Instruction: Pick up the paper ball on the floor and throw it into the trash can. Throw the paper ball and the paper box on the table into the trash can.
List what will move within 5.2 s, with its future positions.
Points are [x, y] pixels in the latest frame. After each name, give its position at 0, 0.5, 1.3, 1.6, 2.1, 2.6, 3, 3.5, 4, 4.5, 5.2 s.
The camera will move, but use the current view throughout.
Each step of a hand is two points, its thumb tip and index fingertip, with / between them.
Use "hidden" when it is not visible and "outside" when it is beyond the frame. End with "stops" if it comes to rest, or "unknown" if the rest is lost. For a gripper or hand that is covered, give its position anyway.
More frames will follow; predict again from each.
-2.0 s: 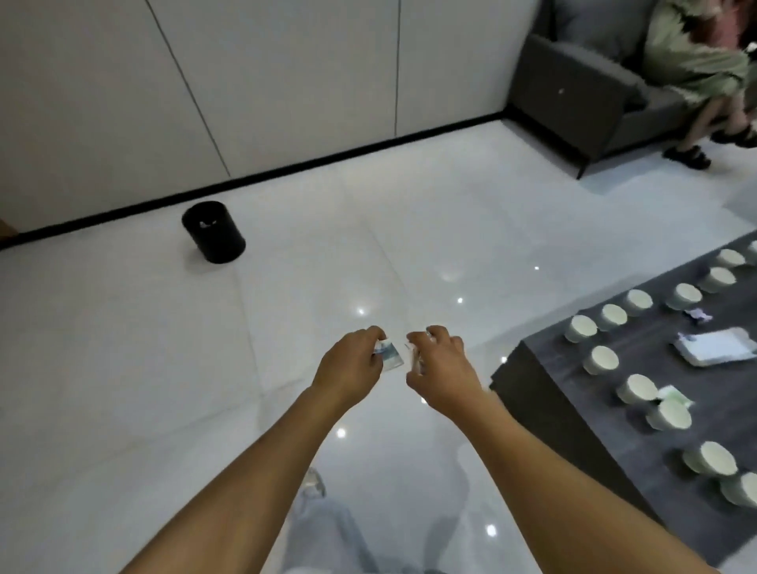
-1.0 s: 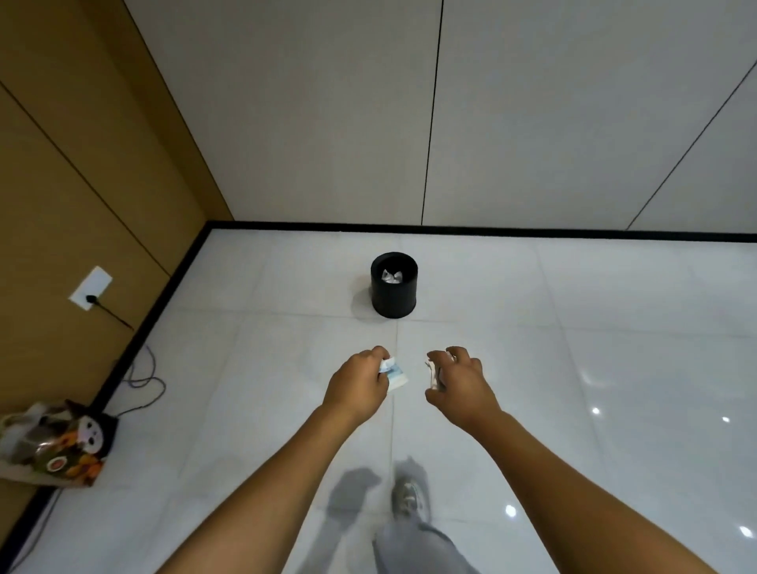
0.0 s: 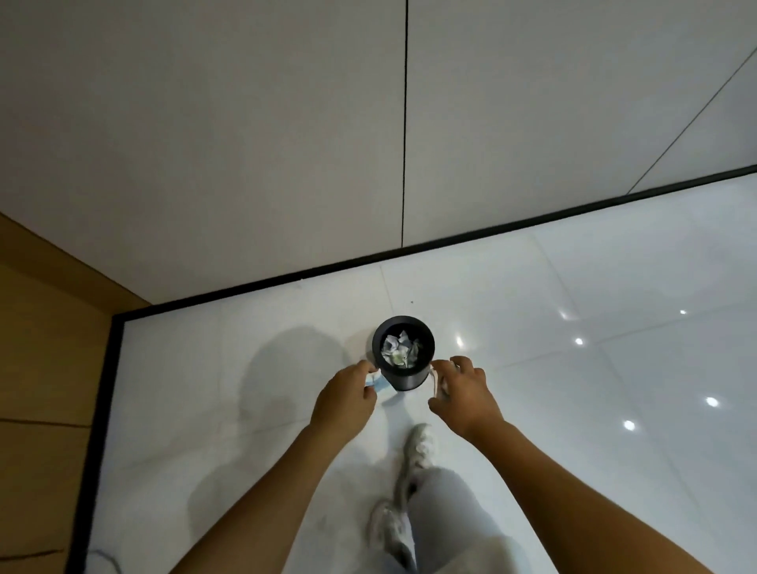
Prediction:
blue and white crumpled paper: [375, 381] [389, 304] [396, 322] hidden hidden hidden hidden hidden hidden hidden hidden
whitish crumpled paper scrap: [438, 382] [422, 309] hidden hidden hidden hidden hidden hidden hidden hidden hidden
left hand: [370, 382]/[374, 366] [384, 301]/[385, 293] [392, 320]/[392, 315] [404, 326]/[400, 325] [435, 312]/[439, 306] [526, 414]/[537, 405] outside outside unknown
right hand: [435, 398]/[433, 360] [418, 316]/[425, 295] [412, 335]/[420, 319] [421, 336]/[431, 321] [442, 333]/[457, 320] [532, 463]/[574, 464] outside outside unknown

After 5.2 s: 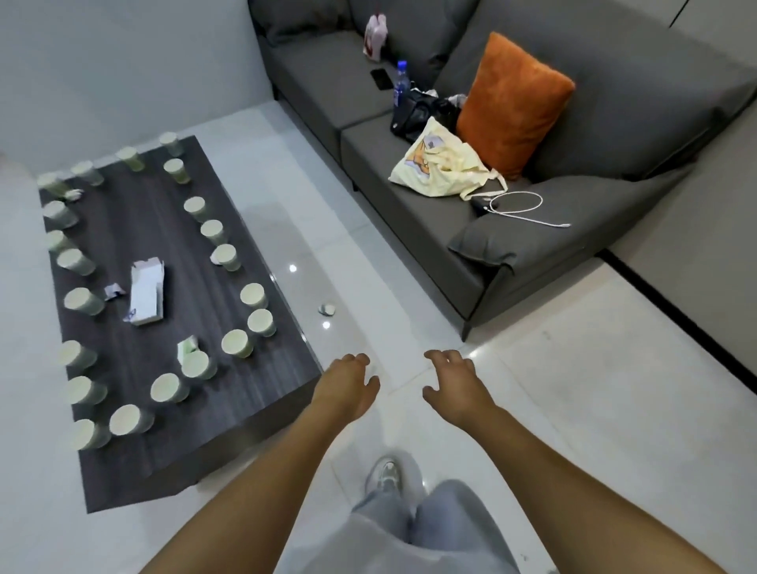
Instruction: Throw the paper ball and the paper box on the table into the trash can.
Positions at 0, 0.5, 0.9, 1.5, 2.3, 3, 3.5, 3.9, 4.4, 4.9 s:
blue and white crumpled paper: [328, 310] [328, 310] [328, 310] [328, 310] [324, 307] [307, 232] [291, 202] [245, 200] [186, 242] [176, 280]
left hand: [376, 372]/[365, 356] [373, 265]/[359, 264] [334, 254]/[326, 265] [309, 266]/[300, 270] [330, 316]/[323, 317] [313, 227]/[295, 230] [299, 199]/[283, 201] [255, 197]/[234, 203] [193, 238]/[171, 248] [177, 274]/[160, 298]
right hand: [428, 384]/[428, 350] [421, 252]/[410, 235] [367, 227]/[354, 217] [322, 247]/[311, 242] [331, 312]/[320, 303] [315, 239]/[299, 226] [297, 206]/[279, 195] [266, 186]/[240, 176] [196, 210]/[168, 210] [165, 251]/[144, 263]

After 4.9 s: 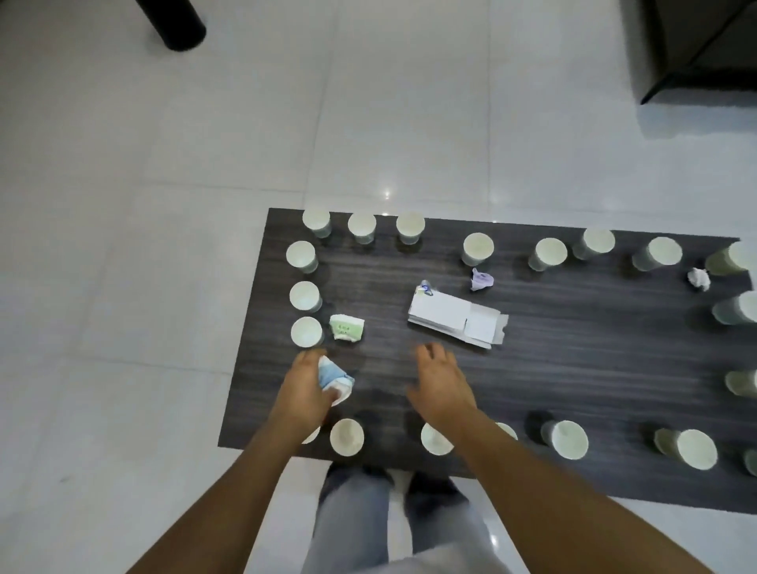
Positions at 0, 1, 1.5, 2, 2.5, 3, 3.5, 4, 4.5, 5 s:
blue and white crumpled paper: [335, 379] [266, 349] [235, 357] [59, 422] outside outside outside outside outside outside
green and white crumpled paper: [347, 328] [334, 330] [338, 329] [152, 384] outside outside outside outside outside outside
left hand: [341, 385]/[325, 348] [273, 354]/[261, 332] [245, 361]/[227, 336] [83, 423]/[56, 388] outside outside outside outside outside outside
right hand: [409, 381]/[414, 344] [333, 343]/[336, 314] [329, 342]/[337, 312] [141, 409]/[149, 355] outside outside outside outside outside outside

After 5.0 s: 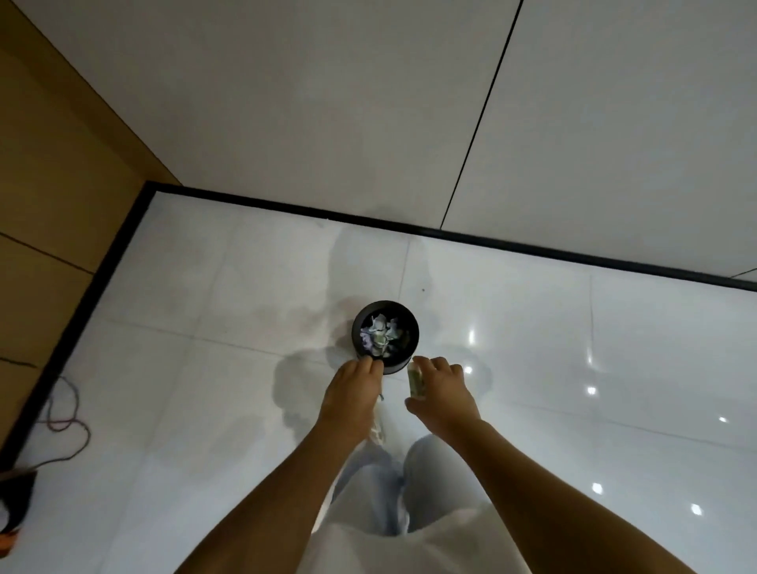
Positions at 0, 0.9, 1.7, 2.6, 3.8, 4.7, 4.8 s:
blue and white crumpled paper: [380, 399] [382, 330] hidden hidden hidden hidden hidden
green and white crumpled paper: [415, 380] [391, 323] hidden hidden hidden hidden hidden
left hand: [371, 389]/[381, 352] [381, 337]/[379, 315] [411, 317]/[415, 306] outside unknown
right hand: [408, 398]/[414, 356] [384, 334]/[394, 312] [433, 324]/[448, 309] outside unknown

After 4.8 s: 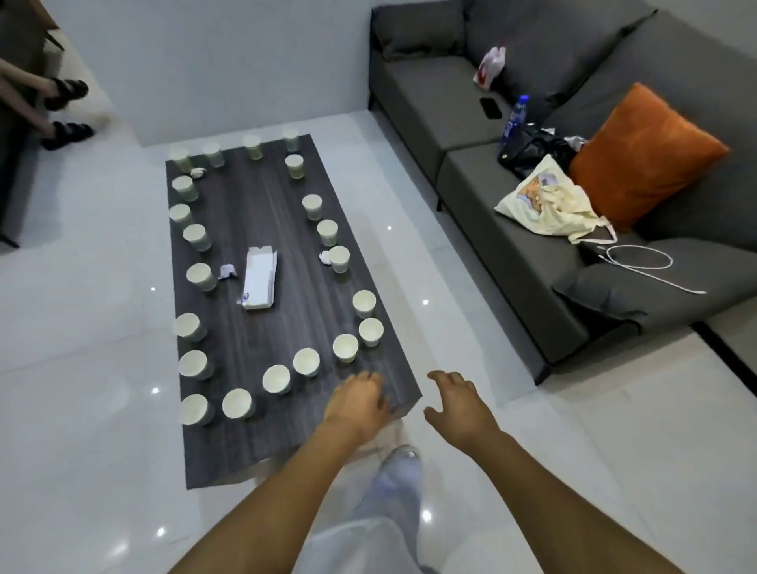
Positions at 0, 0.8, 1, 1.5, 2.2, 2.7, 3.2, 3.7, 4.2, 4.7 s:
white paper ball: [325, 257] [325, 257] [325, 257] [325, 257] [325, 257] [329, 260] [309, 256] [284, 238] [273, 254] [264, 283]
left hand: [382, 392]/[376, 388] [410, 242]/[402, 249] [419, 225]/[413, 233] [365, 216]/[357, 224] [325, 230]/[321, 242] [315, 265]/[311, 274] [309, 257]/[303, 268] [280, 233]/[274, 238] [272, 256]/[266, 253] [265, 284]/[255, 287]
right hand: [425, 403]/[430, 369] [446, 233]/[430, 218] [448, 210]/[432, 198] [380, 195]/[364, 189] [319, 209]/[304, 220] [328, 255]/[320, 269] [308, 254]/[302, 262] [289, 236]/[279, 241] [272, 241]/[253, 247] [232, 273]/[219, 272]

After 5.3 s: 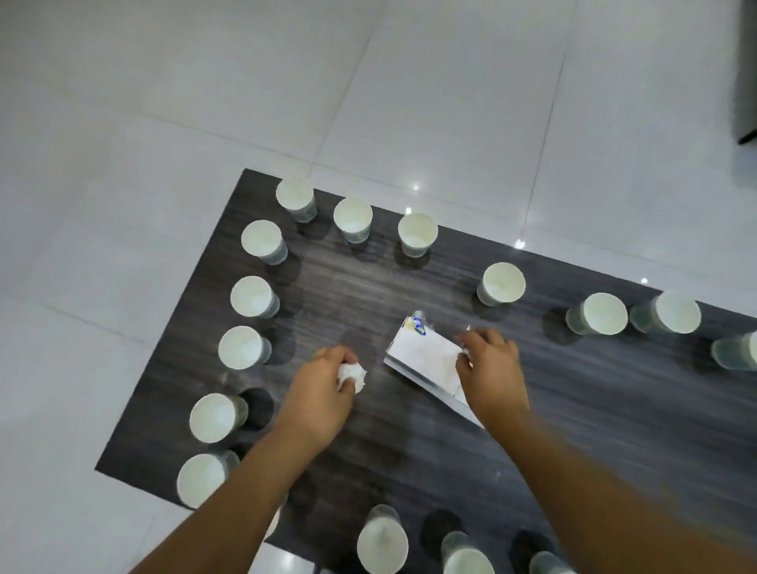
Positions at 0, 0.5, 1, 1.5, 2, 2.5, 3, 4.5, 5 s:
white paper ball: [352, 376] outside outside outside outside outside outside outside outside
purple and white paper ball: [467, 350] [113, 435] outside outside outside outside outside outside outside
left hand: [348, 375]/[356, 359] outside outside outside outside outside outside outside outside
right hand: [467, 351]/[457, 333] [74, 466]/[59, 433] outside outside outside outside outside outside outside

